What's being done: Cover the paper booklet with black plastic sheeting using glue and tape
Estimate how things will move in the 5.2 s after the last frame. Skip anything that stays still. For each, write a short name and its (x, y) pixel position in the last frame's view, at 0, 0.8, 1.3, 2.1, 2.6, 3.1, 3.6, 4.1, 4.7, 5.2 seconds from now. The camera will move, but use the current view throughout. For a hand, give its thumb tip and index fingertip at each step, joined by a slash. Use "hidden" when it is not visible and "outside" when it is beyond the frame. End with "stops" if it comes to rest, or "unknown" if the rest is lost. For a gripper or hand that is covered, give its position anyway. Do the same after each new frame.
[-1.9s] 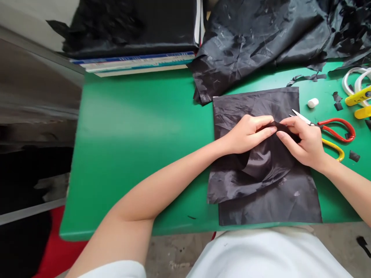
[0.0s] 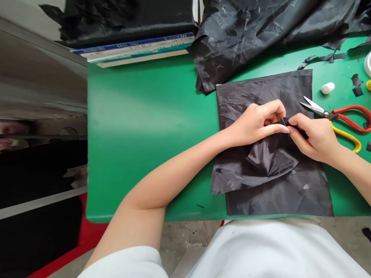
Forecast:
left hand: (299, 131)/(281, 124) (294, 132)/(280, 129) (297, 133)/(273, 130) (301, 131)/(272, 128) (301, 130)/(270, 127) (301, 131)/(269, 130) (302, 131)/(270, 128) (297, 127)/(273, 130) (298, 125)/(271, 129) (300, 125)/(270, 128)
right hand: (287, 129)/(290, 133) (287, 130)/(292, 136) (288, 129)/(292, 135) (288, 127)/(285, 129) (289, 128)/(285, 131) (283, 136)/(286, 134) (285, 129)/(288, 133) stops

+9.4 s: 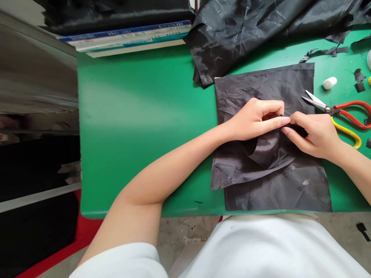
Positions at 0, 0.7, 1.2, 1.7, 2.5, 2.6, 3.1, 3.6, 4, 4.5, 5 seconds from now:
small black plastic sheet: (262, 152) (262, 152) (262, 152) (262, 152) (264, 149) (265, 148) (264, 147) stops
left hand: (302, 124)/(272, 124) (301, 124)/(272, 125) (301, 124)/(272, 124) (302, 124)/(272, 124) (298, 113)/(268, 119) (298, 112)/(268, 118) (290, 95)/(264, 112) (283, 95)/(265, 112) (283, 94)/(264, 111) (282, 95)/(267, 110) (286, 97)/(274, 109)
right hand: (284, 128)/(292, 133) (283, 129)/(292, 133) (283, 129)/(290, 133) (283, 128)/(292, 133) (291, 119)/(292, 128) (290, 119)/(292, 128) (294, 117)/(299, 129) (290, 117)/(299, 127) (291, 117)/(298, 126) (295, 114)/(299, 125) (292, 116)/(297, 125)

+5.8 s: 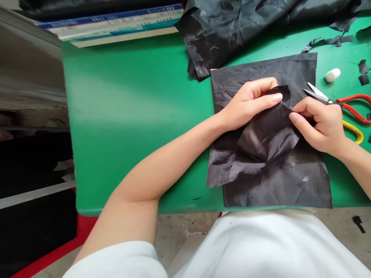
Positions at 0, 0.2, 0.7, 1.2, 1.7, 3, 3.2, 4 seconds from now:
left hand: (293, 95)/(265, 105) (292, 96)/(266, 107) (294, 108)/(268, 111) (295, 109)/(271, 115) (298, 107)/(271, 114) (297, 113)/(270, 117) (300, 117)/(269, 116) (299, 116)/(270, 116)
right hand: (288, 116)/(294, 124) (287, 117)/(294, 125) (284, 122)/(290, 127) (282, 125)/(286, 123) (283, 126)/(284, 118) (281, 123)/(282, 118) (282, 124)/(282, 115) (296, 111)/(290, 112)

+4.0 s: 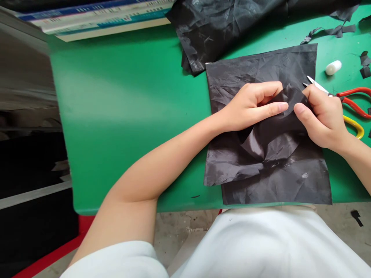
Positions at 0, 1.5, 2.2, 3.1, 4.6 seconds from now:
right hand: (295, 105)/(289, 108) (284, 113)/(287, 115) (282, 115)/(289, 118) (282, 116)/(287, 118) (281, 117)/(284, 118)

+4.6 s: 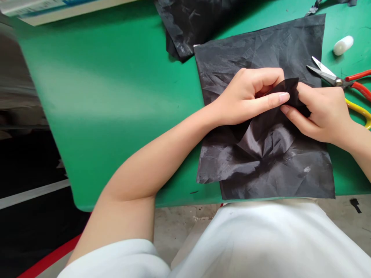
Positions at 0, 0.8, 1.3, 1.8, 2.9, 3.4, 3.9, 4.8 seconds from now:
left hand: (303, 103)/(270, 104) (304, 97)/(272, 103) (309, 104)/(272, 107) (305, 105)/(275, 111) (299, 110)/(267, 110) (298, 109)/(275, 104) (299, 109)/(281, 94) (300, 97)/(273, 99)
right hand: (281, 107)/(285, 108) (286, 99)/(289, 102) (295, 95)/(298, 105) (296, 93)/(291, 100) (289, 102)/(290, 108) (286, 103)/(287, 107) (284, 106)/(283, 107) (288, 104)/(287, 109)

